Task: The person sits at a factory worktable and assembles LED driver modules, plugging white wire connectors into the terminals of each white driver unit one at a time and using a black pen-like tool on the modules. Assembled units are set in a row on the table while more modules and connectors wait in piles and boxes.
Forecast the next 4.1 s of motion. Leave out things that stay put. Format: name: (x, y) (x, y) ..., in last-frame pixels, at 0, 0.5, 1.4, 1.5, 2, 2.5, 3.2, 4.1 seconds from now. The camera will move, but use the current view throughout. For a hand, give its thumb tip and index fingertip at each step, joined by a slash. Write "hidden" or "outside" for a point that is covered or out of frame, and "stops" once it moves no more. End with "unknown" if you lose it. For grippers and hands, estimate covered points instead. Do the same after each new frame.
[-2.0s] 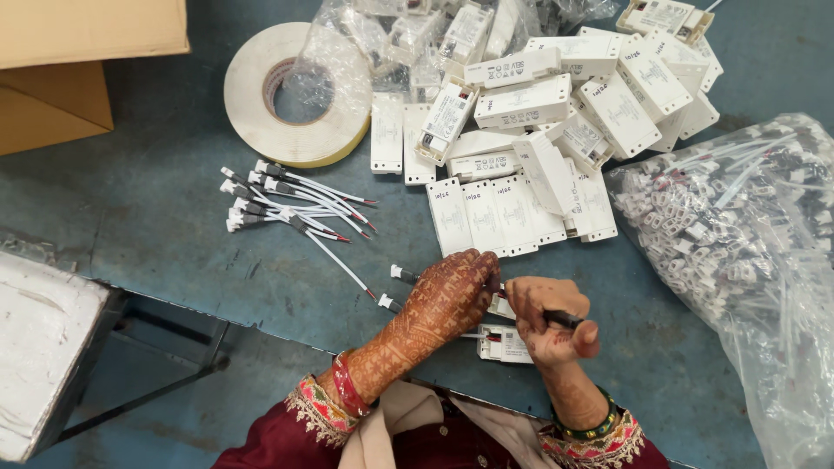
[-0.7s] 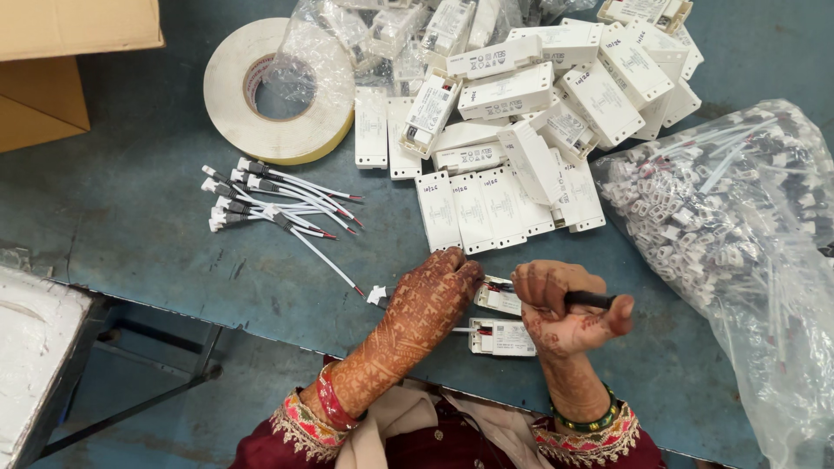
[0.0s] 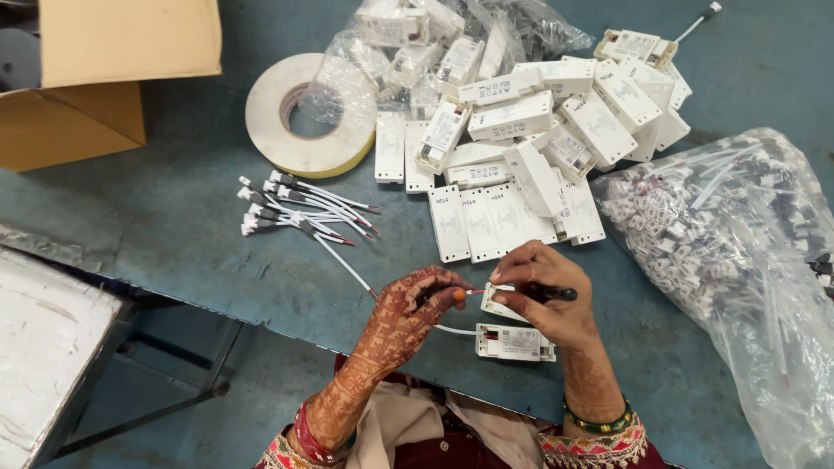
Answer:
black pen-like screwdriver: (547, 292) (528, 301) (543, 280) (537, 281) (542, 279) (571, 282) (554, 298) (584, 301)
white wire with connector: (440, 293) (436, 300) (444, 279) (442, 280) (448, 278) (442, 272) (432, 294) (435, 292)
left hand: (459, 291)/(464, 288) (455, 296)/(461, 294) (456, 286)/(458, 273) (460, 286)/(461, 273) (464, 283)/(462, 273) (456, 275)/(453, 266) (473, 296)/(472, 292) (479, 294)/(472, 290)
right hand: (497, 298)/(498, 282) (493, 297)/(490, 290) (499, 277)/(503, 270) (493, 279)/(496, 269) (490, 277)/(493, 272) (582, 278)/(540, 266) (620, 301)/(552, 319) (661, 313)/(577, 323)

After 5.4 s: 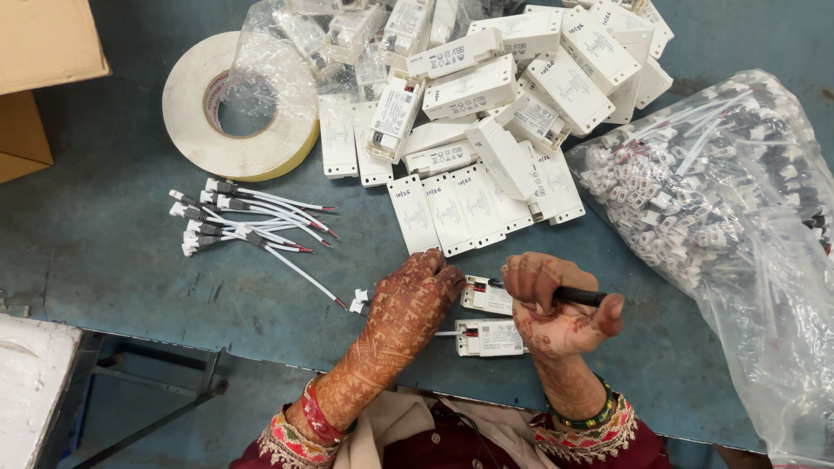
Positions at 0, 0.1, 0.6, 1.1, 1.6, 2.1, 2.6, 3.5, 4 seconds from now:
black pen-like screwdriver: (555, 292) (551, 292) (539, 295) (531, 299) (534, 302) (529, 308) (534, 306) (544, 302) (541, 303)
left hand: (453, 289)/(455, 280) (458, 289)/(456, 281) (464, 286)/(457, 276) (466, 286)/(458, 277) (467, 287)/(457, 279) (466, 291)/(461, 284) stops
right hand: (630, 301)/(549, 311) (623, 299)/(548, 311) (615, 300)/(540, 314) (596, 302)/(533, 316) (599, 306)/(537, 317) (588, 315)/(531, 325) (596, 310)/(538, 323) (617, 311)/(549, 316) (610, 313)/(546, 320)

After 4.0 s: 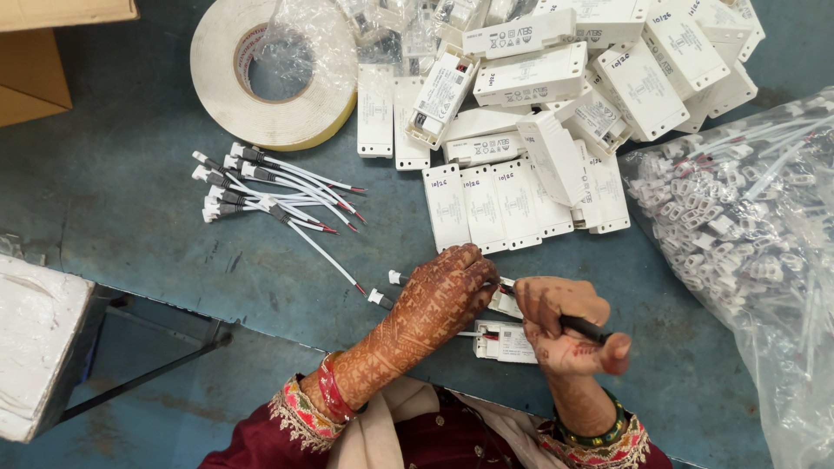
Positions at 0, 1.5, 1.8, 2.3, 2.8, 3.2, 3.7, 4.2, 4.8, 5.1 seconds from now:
black pen-like screwdriver: (562, 318) (558, 312) (556, 310) (548, 306) (659, 278) (571, 278) (564, 280) (585, 270) (550, 326) (547, 359)
white wire with connector: (440, 283) (441, 289) (436, 290) (440, 279) (438, 270) (443, 283) (486, 280) (500, 279) (468, 308) (472, 315)
left hand: (487, 293)/(488, 279) (488, 295)/(488, 280) (483, 294)/(482, 280) (486, 289)/(486, 271) (481, 269)/(480, 257) (488, 285)/(488, 271) (507, 293)/(494, 274) (519, 305)/(508, 279) (488, 317)/(484, 307) (488, 317)/(481, 308)
right hand: (638, 343)/(563, 333) (633, 333)/(559, 325) (629, 329)/(557, 323) (611, 329)/(550, 318) (756, 304)/(639, 295) (532, 278)/(542, 262) (523, 274)/(528, 263) (530, 252)/(537, 248) (507, 312)/(514, 306) (508, 323)/(517, 316)

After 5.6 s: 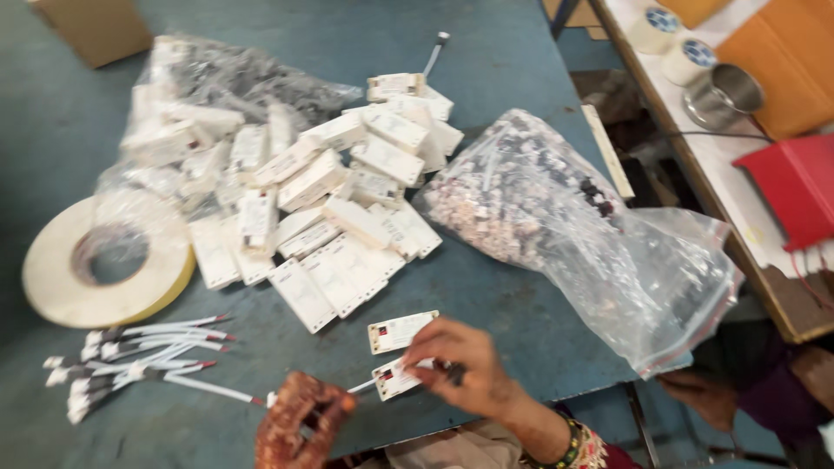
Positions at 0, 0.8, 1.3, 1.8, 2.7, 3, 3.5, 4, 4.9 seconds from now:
black pen-like screwdriver: (450, 371) (426, 404) (478, 320) (503, 312) (416, 377) (433, 373) (456, 362) (455, 359) (467, 300)
white wire with connector: (319, 414) (346, 412) (303, 403) (308, 397) (347, 391) (362, 399) (379, 391) (377, 387) (347, 353)
left hand: (342, 402)/(329, 406) (370, 411)/(366, 402) (328, 395)/(326, 387) (335, 381)/(335, 372) (361, 400)/(354, 389) (380, 401)/(372, 388) (395, 387)/(389, 379) (390, 377)/(383, 371) (380, 330)/(374, 324)
right hand: (410, 375)/(407, 361) (393, 402)/(396, 390) (447, 315)/(450, 312) (479, 297)/(470, 290) (384, 387)/(383, 373) (397, 389)/(400, 380) (416, 376)/(418, 375) (417, 372)/(421, 368) (523, 291)/(473, 323)

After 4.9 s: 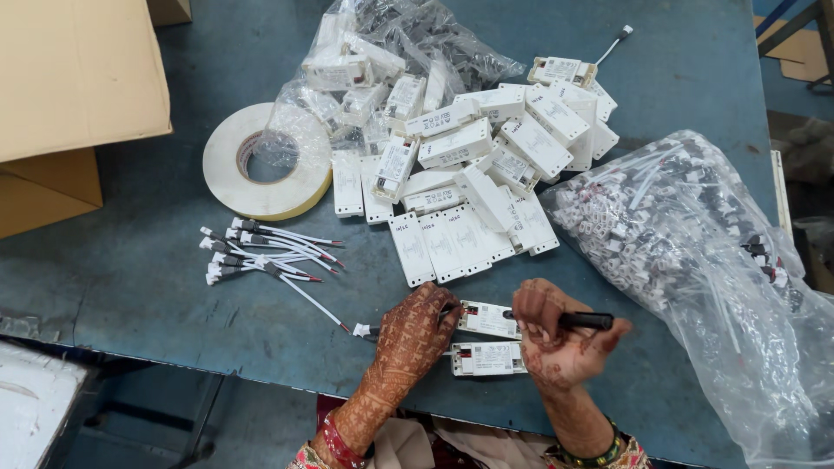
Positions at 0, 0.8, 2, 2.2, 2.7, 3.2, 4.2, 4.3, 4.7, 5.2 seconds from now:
black pen-like screwdriver: (563, 318) (554, 315) (522, 352) (521, 350) (515, 358) (592, 326) (529, 308) (530, 308) (526, 309) (521, 311)
white wire with connector: (418, 320) (416, 321) (434, 334) (434, 332) (434, 333) (412, 320) stops
left hand: (456, 312)/(452, 304) (459, 310)/(455, 304) (462, 325)/(453, 319) (458, 322)/(453, 318) (455, 328)/(451, 321) (452, 312)/(455, 302) (456, 312)/(461, 305) stops
right hand: (635, 333)/(558, 342) (605, 340)/(543, 333) (480, 329)/(489, 317) (478, 326)/(487, 317) (477, 332)/(491, 329) (663, 354)/(570, 320) (583, 299)/(532, 327) (584, 298)/(533, 328) (578, 302)/(529, 329) (569, 307)/(524, 332)

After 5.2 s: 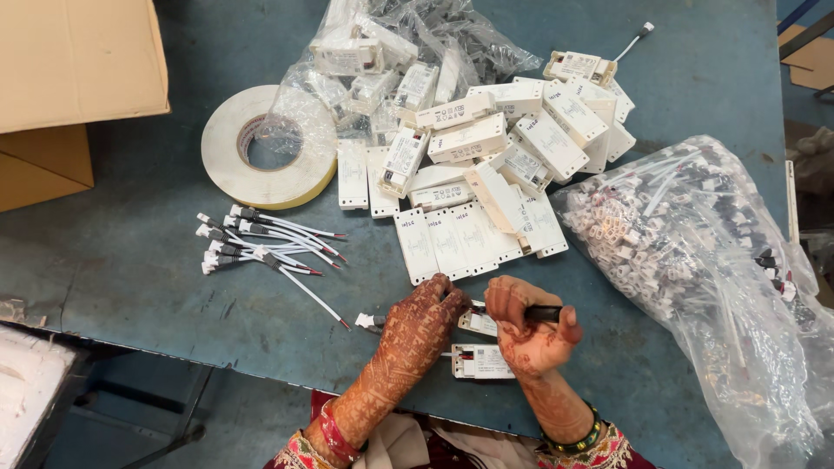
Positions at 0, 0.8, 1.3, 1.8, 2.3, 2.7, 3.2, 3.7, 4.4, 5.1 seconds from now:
black pen-like screwdriver: (525, 311) (523, 323) (524, 324) (521, 324) (531, 320) (530, 325) (527, 332) (525, 346) (518, 322) (546, 317)
white wire with connector: (413, 315) (418, 325) (418, 324) (419, 323) (416, 328) (417, 328) (419, 330) (418, 337) (421, 330) (415, 322)
left hand: (457, 312)/(462, 306) (461, 322)/(466, 315) (461, 322)/(467, 314) (462, 322)/(466, 314) (462, 324)/(465, 314) (462, 323)/(466, 315) (461, 329)/(468, 319) (464, 335)/(468, 325) (463, 324)/(469, 313) (451, 319)/(453, 305)
right hand: (575, 309)/(526, 332) (573, 325)/(527, 343) (576, 328)/(527, 345) (569, 326)/(523, 341) (589, 320)/(534, 339) (589, 327)/(534, 342) (580, 335)/(530, 348) (579, 358)/(526, 364) (566, 326)/(521, 340) (606, 311)/(544, 335)

